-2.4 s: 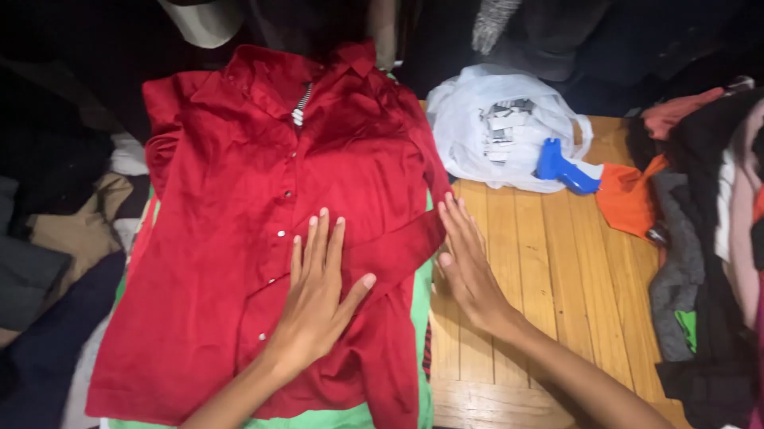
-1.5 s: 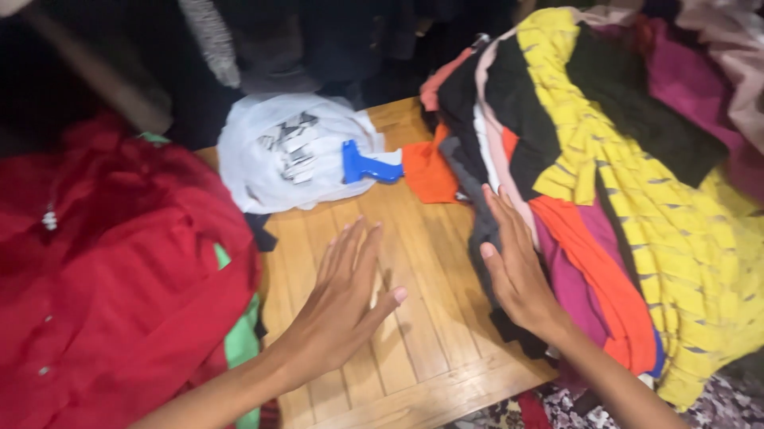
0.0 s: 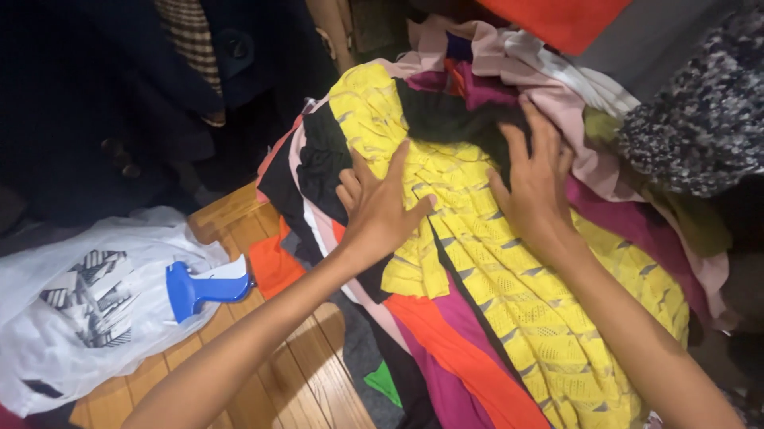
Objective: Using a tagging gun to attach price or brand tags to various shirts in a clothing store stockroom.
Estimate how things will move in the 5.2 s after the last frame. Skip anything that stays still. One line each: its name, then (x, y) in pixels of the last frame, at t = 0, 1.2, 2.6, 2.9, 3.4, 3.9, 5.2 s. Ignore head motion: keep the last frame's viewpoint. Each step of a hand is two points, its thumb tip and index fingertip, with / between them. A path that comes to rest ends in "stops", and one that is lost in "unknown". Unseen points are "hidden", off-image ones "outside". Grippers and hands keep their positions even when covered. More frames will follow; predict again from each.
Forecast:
yellow striped knit top: (519, 274) (521, 292) outside outside outside outside outside
left hand: (431, 204)/(405, 144) (358, 202)/(369, 181) outside outside outside outside outside
right hand: (492, 175)/(503, 125) (508, 168)/(502, 136) (390, 365)/(389, 339) (300, 361)/(307, 335) (117, 374)/(128, 358) (269, 377)/(279, 390) (142, 411)/(125, 422)

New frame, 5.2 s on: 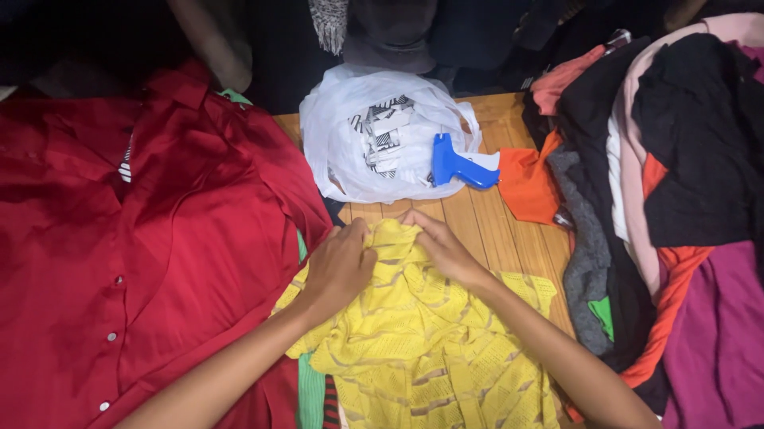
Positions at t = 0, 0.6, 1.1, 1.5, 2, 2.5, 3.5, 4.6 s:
left hand: (372, 252)/(363, 243) (359, 218)/(361, 223) (386, 232)/(366, 237) (385, 237)/(367, 237) (385, 244)/(371, 229) (370, 238)/(367, 219) (357, 215)/(361, 220) (346, 222)/(347, 210)
right hand: (415, 235)/(401, 236) (436, 215)/(435, 211) (434, 215)/(415, 215) (406, 233)/(404, 206) (412, 225)/(409, 208) (415, 220)/(413, 210) (428, 210)/(423, 203) (456, 189)/(458, 184)

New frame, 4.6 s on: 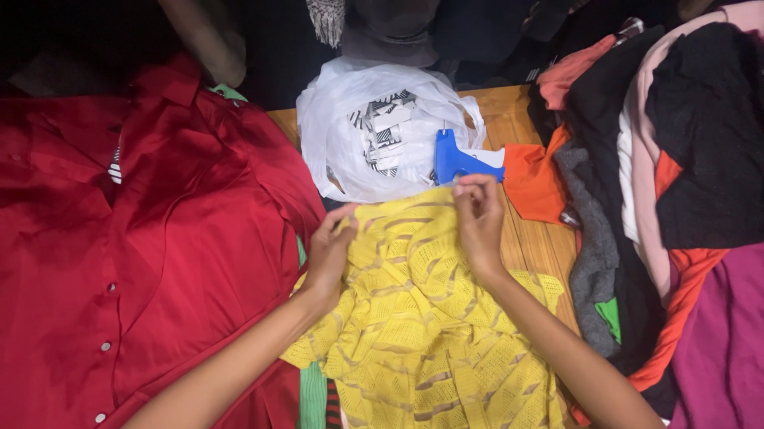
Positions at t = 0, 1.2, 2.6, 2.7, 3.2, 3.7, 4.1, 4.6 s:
yellow striped knit top: (430, 334) (419, 319) (430, 345) (431, 342) (432, 333) (431, 334) (432, 338) (436, 341)
black and white striped tag: hidden hidden (401, 209) (388, 219) (387, 229) (393, 239) stops
left hand: (347, 223)/(348, 209) (352, 223)/(349, 213) (395, 237)/(392, 229) (384, 230)/(380, 232) (374, 231)/(375, 243) (380, 235)/(377, 251) stops
right hand: (460, 188)/(463, 183) (382, 144)/(378, 135) (414, 218)/(412, 200) (403, 226)/(401, 208) (473, 175)/(474, 146) (468, 188)/(465, 149) (469, 191)/(466, 147) (472, 206)/(449, 164)

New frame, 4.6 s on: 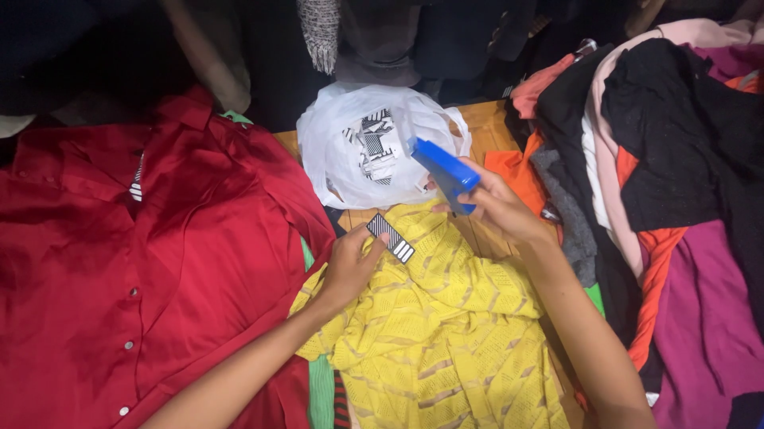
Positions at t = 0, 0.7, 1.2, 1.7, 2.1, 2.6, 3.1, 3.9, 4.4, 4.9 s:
blue and white tagging gun: (446, 173) (436, 235) (432, 243) (430, 243) (438, 238) (435, 240) stops
black and white striped tag: (390, 238) (393, 240) (391, 239) (400, 241) (408, 231) (406, 236) (403, 241) stops
left hand: (381, 238)/(377, 250) (385, 241)/(382, 251) (387, 237)/(380, 248) (397, 241)/(392, 253) (369, 231)/(372, 226) (365, 227)/(369, 221) (371, 235)/(369, 222) (374, 230)/(375, 221) (378, 227)/(379, 216) (383, 230)/(380, 215)
right hand: (457, 199)/(435, 165) (430, 240)/(428, 244) (422, 239)/(420, 250) (417, 244)/(412, 247) (428, 234)/(430, 237) (428, 237)/(431, 241) (428, 240)/(429, 242) stops

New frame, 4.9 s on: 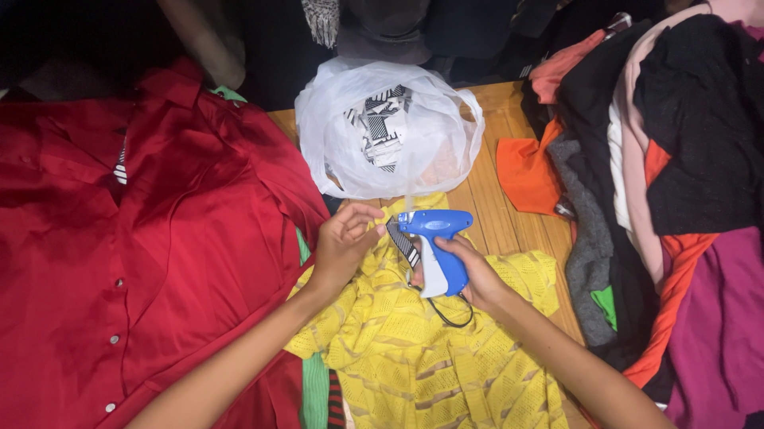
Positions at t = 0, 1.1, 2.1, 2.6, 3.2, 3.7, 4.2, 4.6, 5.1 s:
blue and white tagging gun: (436, 241) (442, 252) (444, 252) (441, 250) (439, 247) (441, 247) (472, 221) (418, 274) (416, 285)
black and white striped tag: (402, 241) (404, 260) (404, 260) (400, 253) (395, 244) (375, 228) stops
left hand: (382, 225)/(379, 209) (402, 241)/(400, 226) (402, 242)/(402, 231) (395, 232)/(394, 222) (378, 221)/(380, 216) (348, 208)/(353, 201) (361, 212)/(362, 205) (355, 215)/(345, 210) (355, 214)/(345, 209)
right hand: (426, 237)/(426, 238) (427, 245)/(424, 267) (429, 244)/(427, 270) (418, 236)/(419, 258) (418, 235)/(418, 256) (427, 240)/(417, 256) (443, 233)/(440, 221) (428, 303)/(422, 271) (443, 302)/(421, 272)

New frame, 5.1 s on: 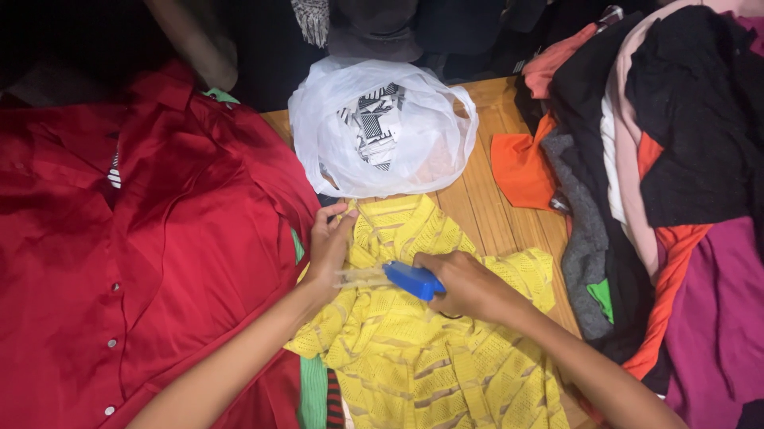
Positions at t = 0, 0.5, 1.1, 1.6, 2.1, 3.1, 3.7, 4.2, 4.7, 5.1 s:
yellow striped knit top: (427, 329) (427, 330) (426, 337) (427, 329) (427, 325) (424, 317) (423, 315) (427, 317) (428, 319) (429, 298)
blue and white tagging gun: (413, 281) (432, 295) (413, 306) (456, 261) (476, 164) (442, 136) (436, 145) (447, 150) stops
black and white striped tag: (368, 224) (368, 222) (367, 222) (364, 218) (364, 224) (370, 224) (370, 223) (378, 218) (381, 222) (382, 194)
left hand: (350, 211)/(341, 207) (347, 211)/(341, 207) (350, 212)/(347, 209) (345, 211)/(341, 207) (345, 213)/(340, 208) (349, 217)/(340, 211) (351, 217)/(342, 211) (371, 231)/(361, 220) (364, 246)/(364, 219) (353, 225)/(345, 206)
right hand: (440, 297)/(418, 268) (450, 317)/(428, 275) (456, 303)/(433, 299) (459, 286)/(437, 259) (447, 198)/(442, 173) (448, 157)/(449, 137) (443, 164)/(443, 131) (440, 200)/(449, 191) (441, 241)/(431, 220) (479, 189)/(452, 153)

